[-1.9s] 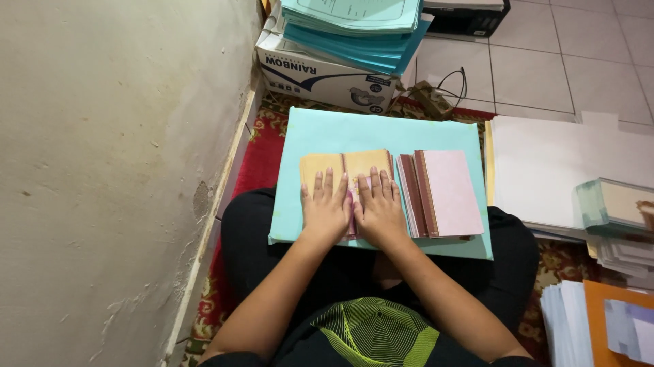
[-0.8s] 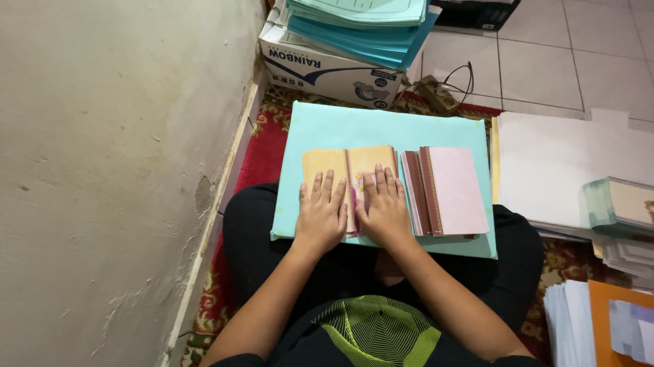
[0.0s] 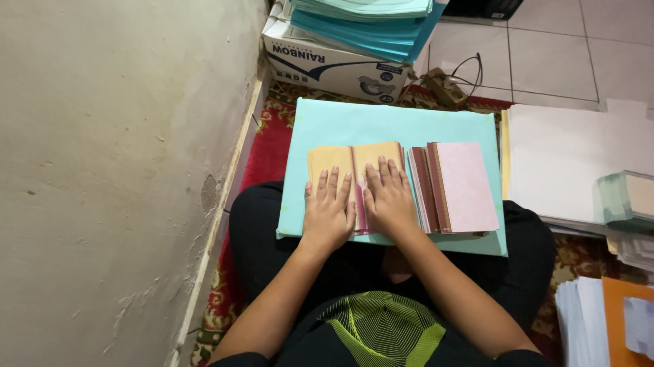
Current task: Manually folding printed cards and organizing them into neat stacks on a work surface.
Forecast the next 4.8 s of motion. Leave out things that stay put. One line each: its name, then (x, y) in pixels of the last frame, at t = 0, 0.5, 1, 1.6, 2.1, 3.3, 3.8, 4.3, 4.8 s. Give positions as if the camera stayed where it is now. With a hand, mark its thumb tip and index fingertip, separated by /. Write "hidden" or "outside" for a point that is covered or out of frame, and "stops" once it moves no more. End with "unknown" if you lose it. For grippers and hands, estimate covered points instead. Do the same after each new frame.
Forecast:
yellow and purple card with pale pink reverse: (466, 187) (466, 187) (466, 187) (466, 187) (461, 188) (359, 193) (359, 190) stops
left hand: (354, 204)/(349, 176) (359, 174)/(352, 150) (361, 189)/(356, 164) (356, 190)/(352, 165) (356, 192)/(352, 167) (331, 193)/(323, 188) (341, 189)/(331, 164) (344, 191)/(329, 164) (341, 189)/(325, 164)
right hand: (364, 192)/(366, 168) (373, 204)/(371, 173) (380, 207)/(375, 182) (423, 201)/(459, 175) (494, 188)/(487, 199) (362, 209)/(363, 184) (367, 211)/(357, 181) (360, 193)/(350, 167) (359, 230)/(354, 201)

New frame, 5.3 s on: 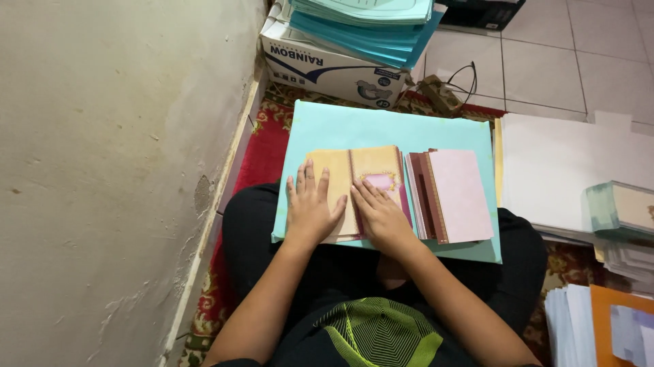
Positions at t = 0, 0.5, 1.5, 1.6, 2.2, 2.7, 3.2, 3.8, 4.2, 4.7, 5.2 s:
left hand: (345, 198)/(327, 172) (347, 197)/(327, 175) (351, 170)/(350, 150) (349, 170)/(347, 150) (347, 171)/(345, 150) (343, 174)/(345, 150) (345, 173)/(346, 150) (362, 207)/(360, 181) (361, 166)/(351, 143) (360, 209)/(357, 183) (355, 185)/(351, 162)
right hand: (362, 213)/(351, 190) (359, 187)/(350, 160) (357, 199)/(352, 170) (357, 202)/(350, 173) (352, 180)/(350, 154) (351, 210)/(350, 182) (360, 188)/(364, 164) (367, 198)/(371, 171) (367, 199)/(371, 172) (366, 200)/(369, 172) (363, 203)/(375, 176)

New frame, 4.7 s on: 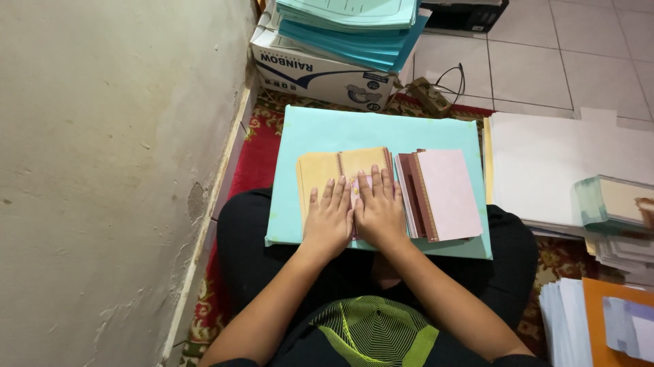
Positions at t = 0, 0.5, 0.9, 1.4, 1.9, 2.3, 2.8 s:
stack of unfolded yellow and purple cards: (343, 194) (343, 194) (312, 198) (310, 198) (298, 202) (328, 186) (355, 192)
yellow and purple card with pale pink reverse: (343, 194) (343, 194) (310, 197) (308, 197) (296, 201) (328, 186) (353, 192)
left hand: (352, 210)/(349, 185) (346, 188)/(343, 164) (280, 180)/(274, 180) (280, 186)/(274, 183) (269, 190)/(268, 188) (301, 182)/(290, 175) (321, 192)/(320, 186)
right hand: (358, 201)/(360, 174) (356, 205)/(366, 177) (339, 212)/(342, 188) (347, 210)/(365, 180) (354, 204)/(347, 193) (364, 192)/(363, 193) (390, 200)/(391, 187)

